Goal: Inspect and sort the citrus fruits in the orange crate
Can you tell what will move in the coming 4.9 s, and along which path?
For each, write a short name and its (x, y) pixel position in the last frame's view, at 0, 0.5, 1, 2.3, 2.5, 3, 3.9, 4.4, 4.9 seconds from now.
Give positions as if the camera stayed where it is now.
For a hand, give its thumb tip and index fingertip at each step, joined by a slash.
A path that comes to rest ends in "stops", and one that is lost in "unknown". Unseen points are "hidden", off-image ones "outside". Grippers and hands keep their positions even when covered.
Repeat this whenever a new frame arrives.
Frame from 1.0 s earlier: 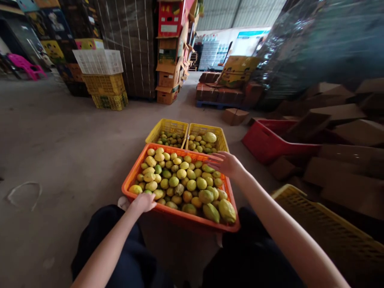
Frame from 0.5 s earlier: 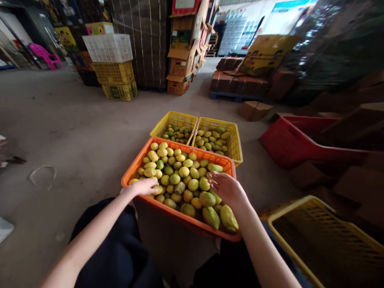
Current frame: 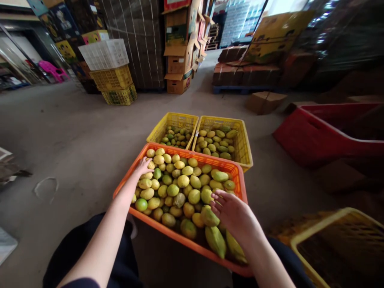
large bumpy yellow citron: (236, 247) (236, 247) (209, 197) (208, 195) (206, 195) (194, 199) (188, 200) (191, 204) (193, 200)
green and pale yellow citrus: (209, 216) (209, 216) hidden (169, 200) (159, 181) (165, 193) (168, 194) (169, 191) (166, 187)
left hand: (153, 172)/(154, 161) (161, 169)/(161, 168) (169, 199)/(172, 198) (169, 193)/(166, 203) (151, 174)/(167, 185) (157, 182)/(166, 188) (162, 184)/(167, 184) (159, 184)/(169, 184) (160, 179)/(167, 179)
right hand: (219, 194)/(218, 192) (208, 193)/(208, 192) (205, 193)/(205, 191) (203, 191)/(204, 188) (200, 192)/(203, 190) (180, 207)/(190, 193) (174, 201)/(183, 191) (186, 191)/(185, 198) (191, 191)/(189, 190)

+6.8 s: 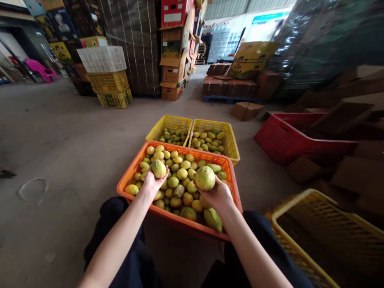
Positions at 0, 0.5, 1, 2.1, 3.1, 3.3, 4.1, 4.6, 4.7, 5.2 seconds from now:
large bumpy yellow citron: (205, 178) (209, 182) (205, 186) (208, 183) (207, 183) (207, 180) (203, 182) (203, 176) (205, 175) (207, 171)
green and pale yellow citrus: (158, 169) (163, 170) (159, 172) (160, 173) (167, 175) (165, 172) (167, 170) (164, 164) (164, 164) (168, 167)
left hand: (153, 165)/(157, 160) (157, 165)/(162, 163) (153, 165)/(156, 162) (154, 162)/(156, 161) (163, 165)/(170, 165) (161, 164)/(168, 164) (164, 162)/(169, 161) (173, 167)/(160, 155) (176, 170)/(161, 156) (177, 172)/(167, 158)
right hand: (210, 174)/(205, 168) (214, 172)/(208, 172) (209, 173)/(206, 173) (214, 178)/(212, 174) (209, 178)/(203, 171) (212, 173)/(204, 170) (204, 173)/(200, 175) (195, 177)/(205, 169) (195, 179)/(206, 168) (196, 176)/(212, 166)

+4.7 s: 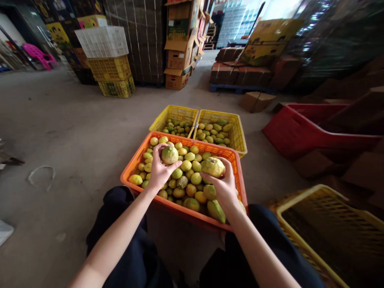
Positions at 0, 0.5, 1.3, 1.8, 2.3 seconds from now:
large bumpy yellow citron: (213, 167) (216, 164) (219, 166) (224, 174) (225, 176)
green and pale yellow citrus: (170, 155) (174, 158) (174, 155) (165, 160) (162, 164)
left hand: (182, 162)/(167, 147) (184, 164)/(173, 149) (165, 148)/(173, 143) (159, 148)/(174, 148) (160, 153)/(167, 146)
right hand: (202, 171)/(215, 160) (203, 168)/(221, 159) (221, 161)/(215, 154) (231, 160)/(217, 161) (231, 163)/(216, 161)

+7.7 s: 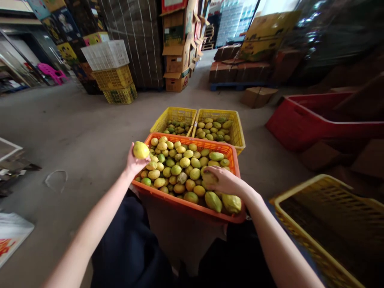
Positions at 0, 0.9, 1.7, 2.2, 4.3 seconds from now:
green and pale yellow citrus: (209, 178) hidden (195, 179) (194, 179) hidden
smooth yellow citrus: (141, 150) (183, 167) (176, 175) (176, 176) (171, 181)
left hand: (135, 143)/(146, 147) (178, 157)/(185, 152) (174, 165)/(181, 169) (174, 162)/(179, 165) unknown

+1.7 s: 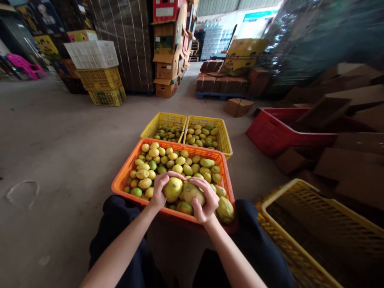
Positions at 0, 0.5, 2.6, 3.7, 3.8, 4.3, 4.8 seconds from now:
green and pale yellow citrus: (193, 193) (192, 193) hidden (163, 184) (163, 184) (166, 178) (165, 177)
smooth yellow citrus: (173, 189) (172, 188) (166, 194) (181, 187) stops
right hand: (192, 197)/(188, 183) (191, 195)/(189, 180) (157, 202)/(163, 181) (168, 192)/(177, 178) (168, 193)/(177, 178) (180, 175)/(180, 176) (184, 176)/(180, 177)

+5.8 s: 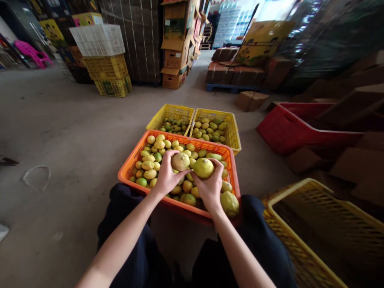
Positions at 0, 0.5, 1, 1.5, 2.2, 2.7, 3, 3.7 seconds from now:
green and pale yellow citrus: (180, 162) (179, 160) (175, 157) (169, 159) (168, 162) (170, 165) (174, 166) (172, 173)
smooth yellow citrus: (203, 168) (201, 166) (198, 163) (202, 172) (203, 174) (202, 175) (199, 176) (202, 180)
left hand: (192, 168)/(178, 153) (190, 170)/(178, 151) (166, 152)/(174, 147) (162, 150)/(177, 153) (163, 155)/(176, 153) (167, 154)/(175, 156) (169, 156)/(175, 157) (170, 159)/(175, 162)
right hand: (191, 169)/(207, 160) (192, 169)/(204, 157) (204, 165)/(203, 161) (207, 159)/(202, 161) (205, 162)/(203, 165) (204, 162)/(199, 165) (203, 164)/(199, 166) (206, 164)/(198, 167)

